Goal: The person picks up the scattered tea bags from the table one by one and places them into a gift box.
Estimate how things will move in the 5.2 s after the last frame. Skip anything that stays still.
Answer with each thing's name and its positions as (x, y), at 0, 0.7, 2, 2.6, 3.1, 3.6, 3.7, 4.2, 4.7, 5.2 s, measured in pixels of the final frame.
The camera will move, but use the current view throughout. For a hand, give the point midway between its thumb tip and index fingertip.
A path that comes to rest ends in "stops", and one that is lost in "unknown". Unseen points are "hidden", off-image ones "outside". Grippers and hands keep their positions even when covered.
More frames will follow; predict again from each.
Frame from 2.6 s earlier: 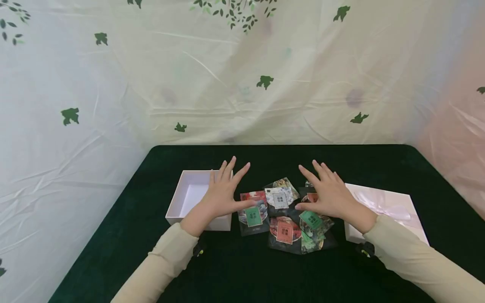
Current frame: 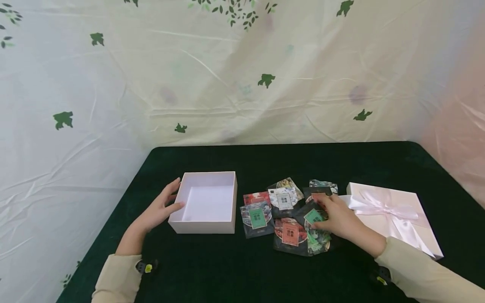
black tea bag with green label: (311, 218) (312, 218) (318, 211) (300, 200) (280, 187) (256, 179) (251, 179) (226, 182) (214, 189) (208, 198)
right hand: (312, 211) (312, 211) (323, 203) (306, 190) (288, 179) (264, 172) (258, 171) (232, 174) (218, 181) (210, 190)

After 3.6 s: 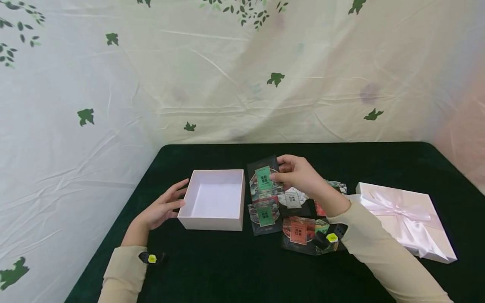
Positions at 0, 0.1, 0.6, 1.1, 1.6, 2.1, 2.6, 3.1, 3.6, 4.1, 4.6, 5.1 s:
black tea bag with green label: (264, 178) (259, 177) (235, 180) (223, 186) (217, 195) (219, 202) (222, 205) stops
right hand: (272, 170) (266, 170) (240, 172) (227, 179) (218, 187) (217, 192) (217, 191) (234, 190) (264, 190) (284, 190) (291, 193) (296, 192)

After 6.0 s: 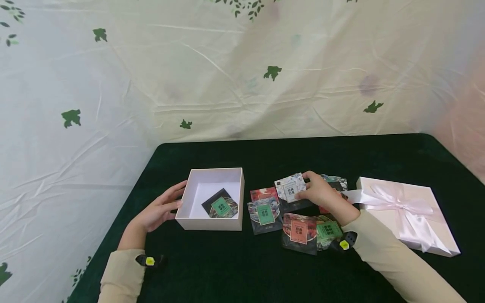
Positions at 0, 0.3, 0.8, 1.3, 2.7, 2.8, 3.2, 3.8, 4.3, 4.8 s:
white and black tea bag: (293, 192) (292, 188) (283, 181) (263, 178) (218, 192) (217, 192) (215, 195) (214, 202) (213, 203) (217, 205)
right hand: (299, 186) (298, 181) (289, 174) (269, 172) (223, 185) (222, 185) (217, 188) (217, 194) (214, 198) (217, 192)

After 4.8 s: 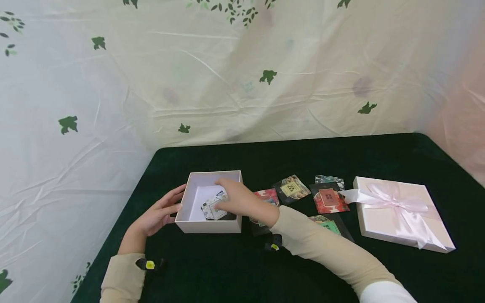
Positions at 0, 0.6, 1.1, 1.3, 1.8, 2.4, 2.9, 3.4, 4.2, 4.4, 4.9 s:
gray tea bag with green label: (263, 218) (263, 218) (263, 218) (263, 218) (261, 218) (262, 218) (261, 218) (261, 217) (261, 212) (261, 210) (261, 201)
right hand: (215, 194) (239, 186) (256, 193) (260, 196) (260, 207) (263, 207) (263, 203) (263, 203) (264, 195) (264, 192) (265, 182)

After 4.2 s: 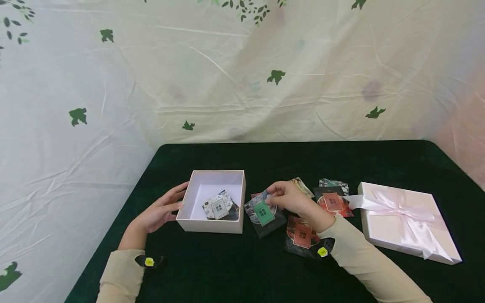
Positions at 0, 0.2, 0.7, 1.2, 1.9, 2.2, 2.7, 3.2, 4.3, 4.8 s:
gray tea bag with green label: (264, 214) (264, 212) (264, 202) (251, 188) (227, 183) (219, 190) (215, 201) (216, 209) stops
tea bag with yellow label: (302, 186) (302, 186) (302, 186) (302, 186) (302, 186) (302, 186) (302, 186) (302, 186) hidden (288, 190)
right hand: (267, 196) (268, 193) (269, 183) (256, 170) (232, 166) (224, 172) (218, 184) (221, 183) (274, 180) (288, 184)

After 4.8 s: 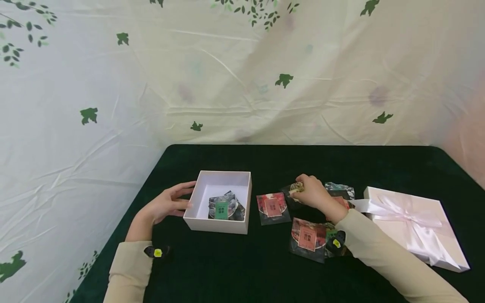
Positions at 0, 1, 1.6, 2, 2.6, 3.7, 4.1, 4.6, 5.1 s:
tea bag with yellow label: (296, 191) (296, 193) (295, 195) (294, 192) (290, 178) (243, 177) (231, 186) (225, 206) (224, 207)
right hand: (294, 186) (300, 190) (299, 188) (299, 182) (295, 169) (248, 167) (236, 176) (233, 186) (244, 182)

